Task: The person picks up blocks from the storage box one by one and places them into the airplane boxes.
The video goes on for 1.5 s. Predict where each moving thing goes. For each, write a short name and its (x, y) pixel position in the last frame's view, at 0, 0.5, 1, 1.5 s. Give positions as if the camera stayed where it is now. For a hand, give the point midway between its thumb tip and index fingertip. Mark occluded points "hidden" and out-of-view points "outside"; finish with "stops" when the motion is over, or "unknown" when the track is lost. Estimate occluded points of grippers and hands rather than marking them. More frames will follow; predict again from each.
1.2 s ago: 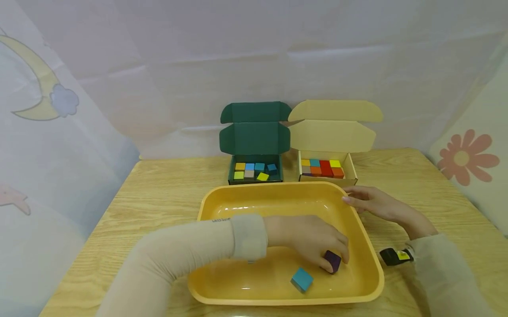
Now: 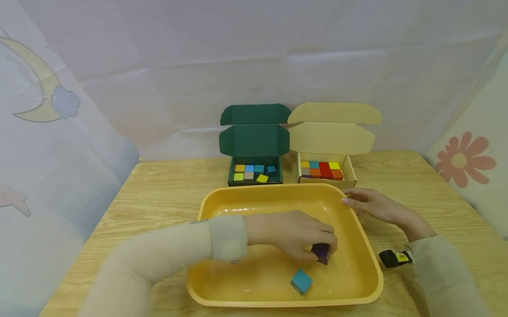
purple block: (321, 253) (298, 220) (277, 179) (268, 167)
left hand: (330, 259) (308, 226) (285, 182) (275, 170)

